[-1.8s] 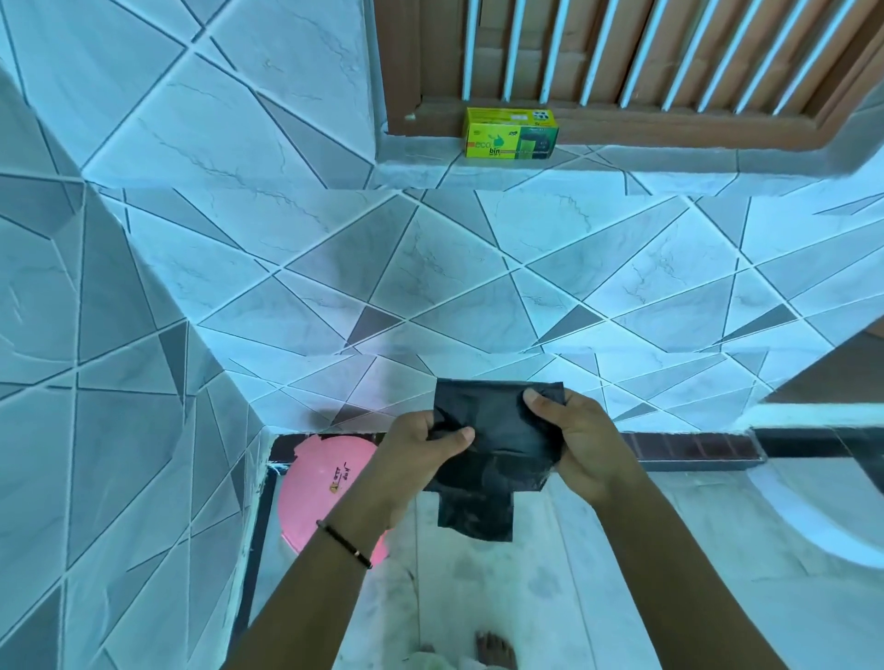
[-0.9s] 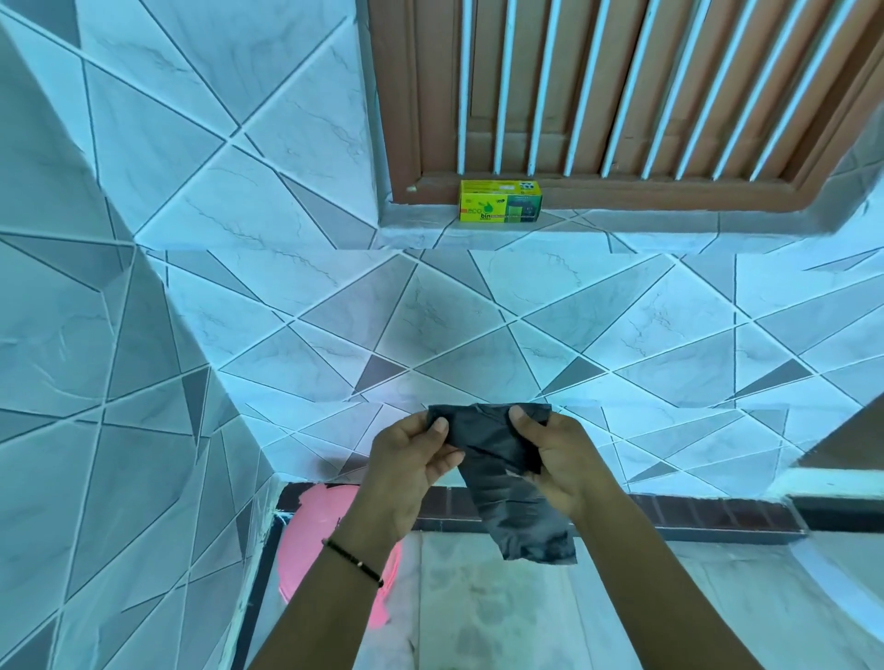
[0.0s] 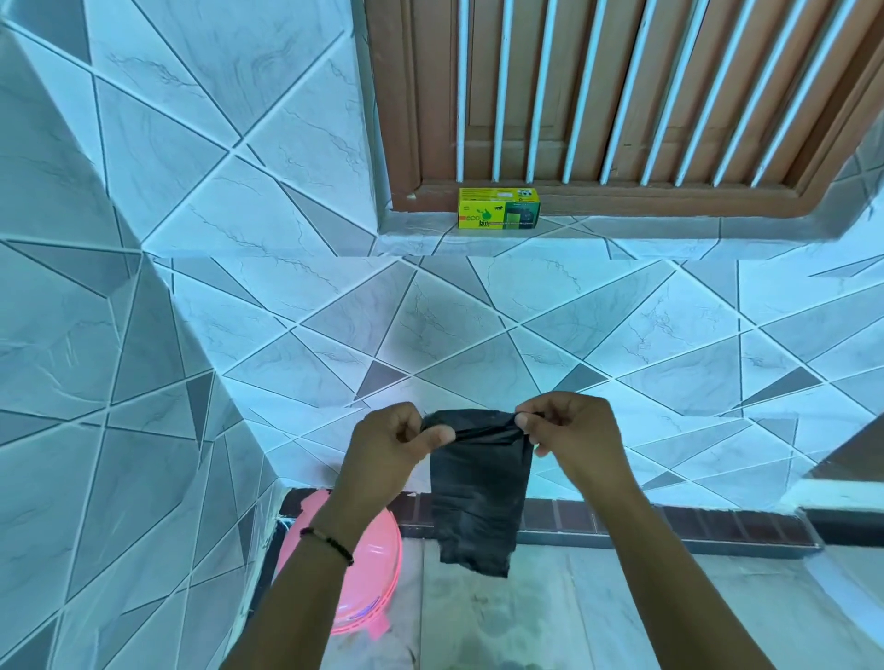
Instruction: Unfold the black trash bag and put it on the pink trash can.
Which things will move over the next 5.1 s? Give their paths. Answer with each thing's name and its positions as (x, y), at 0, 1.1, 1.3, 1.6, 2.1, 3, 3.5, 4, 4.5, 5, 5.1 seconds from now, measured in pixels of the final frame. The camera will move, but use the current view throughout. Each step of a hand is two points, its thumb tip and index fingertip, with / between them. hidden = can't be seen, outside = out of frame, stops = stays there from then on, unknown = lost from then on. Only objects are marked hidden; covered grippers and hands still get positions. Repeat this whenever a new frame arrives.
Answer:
black trash bag: (478, 486) (485, 503) (493, 507) (500, 507) (497, 496) (494, 468) (495, 443) (500, 491) (466, 475) (485, 486) (485, 482)
left hand: (452, 424)/(407, 444) (496, 403)/(487, 420) (490, 416)/(482, 424) (491, 419)/(496, 429) (482, 430)/(486, 426) (443, 438)/(422, 433) (302, 450)/(310, 442) (451, 408)/(464, 398) (329, 358)/(351, 358) (481, 438)/(459, 372) (449, 417)/(459, 397)
right hand: (518, 420)/(516, 419) (491, 417)/(495, 422) (498, 426)/(500, 431) (490, 438)/(494, 441) (495, 439)/(491, 432) (547, 419)/(552, 421) (655, 409)/(663, 405) (496, 375)/(507, 374) (609, 429)/(569, 422) (539, 388)/(516, 393) (517, 401)/(504, 396)

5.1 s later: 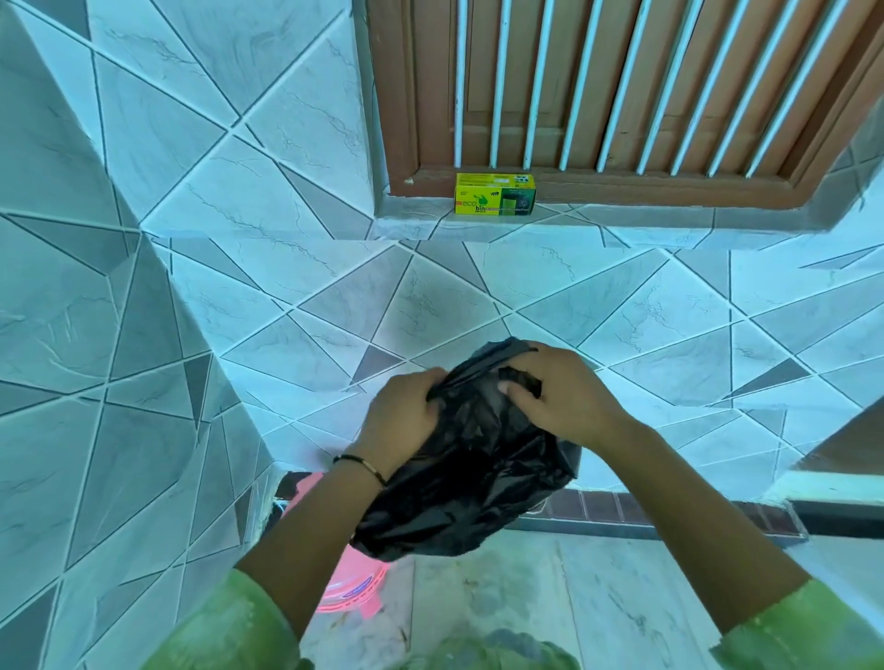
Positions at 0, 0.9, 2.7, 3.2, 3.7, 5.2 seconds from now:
black trash bag: (472, 456) (504, 437) hidden hidden (327, 468) hidden
left hand: (440, 394)/(450, 376) (370, 473)/(413, 442) unknown
right hand: (505, 378)/(492, 374) (622, 386)/(617, 376) unknown

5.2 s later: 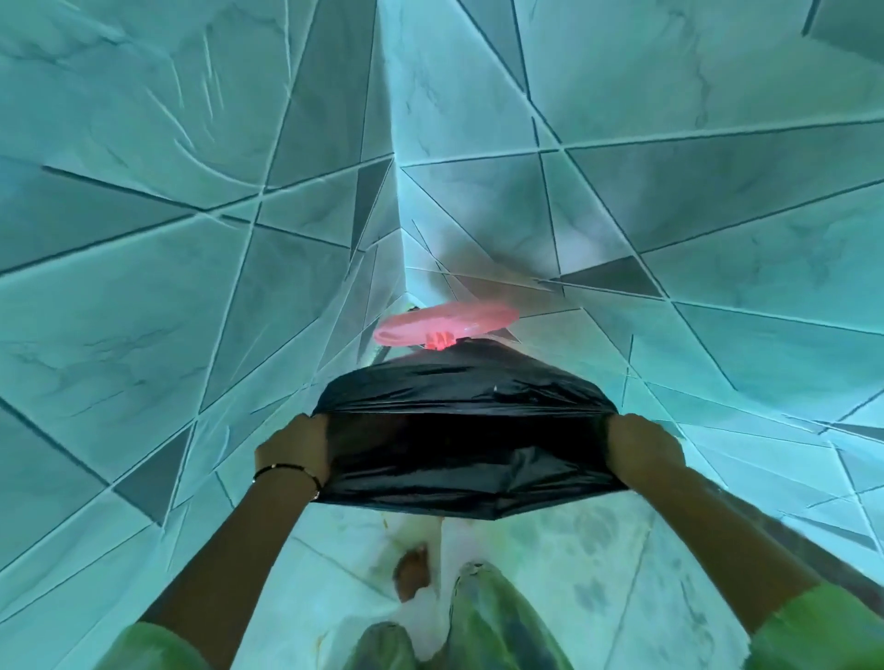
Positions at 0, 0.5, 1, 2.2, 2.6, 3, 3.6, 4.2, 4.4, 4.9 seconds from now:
black trash bag: hidden (452, 459) (407, 421) (453, 435) (457, 418) (452, 407) stops

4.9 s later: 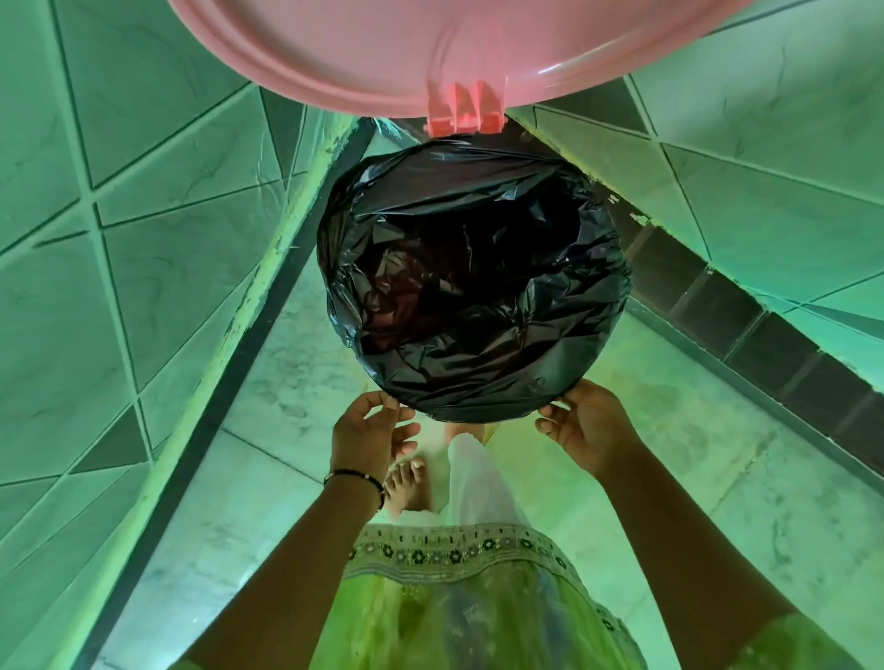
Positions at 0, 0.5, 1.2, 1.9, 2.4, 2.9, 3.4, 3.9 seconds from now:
black trash bag: (474, 279) (475, 278) (478, 282) (480, 282) (476, 281) (473, 302) (473, 302) hidden
pink trash can lid: (463, 39) (463, 39) (463, 39) (463, 39) (463, 39) (463, 39) outside (481, 291)
left hand: (394, 397)/(400, 404) (405, 406)/(408, 405) (354, 310)/(328, 296) (309, 185)/(363, 217) (375, 364)/(389, 365) (315, 375)/(325, 372) outside (428, 447)/(468, 368)
right hand: (552, 386)/(545, 383) (554, 379)/(538, 377) (637, 294)/(617, 293) (619, 200)/(610, 229) (641, 326)/(611, 330) (642, 312)/(636, 309) outside (546, 436)/(499, 312)

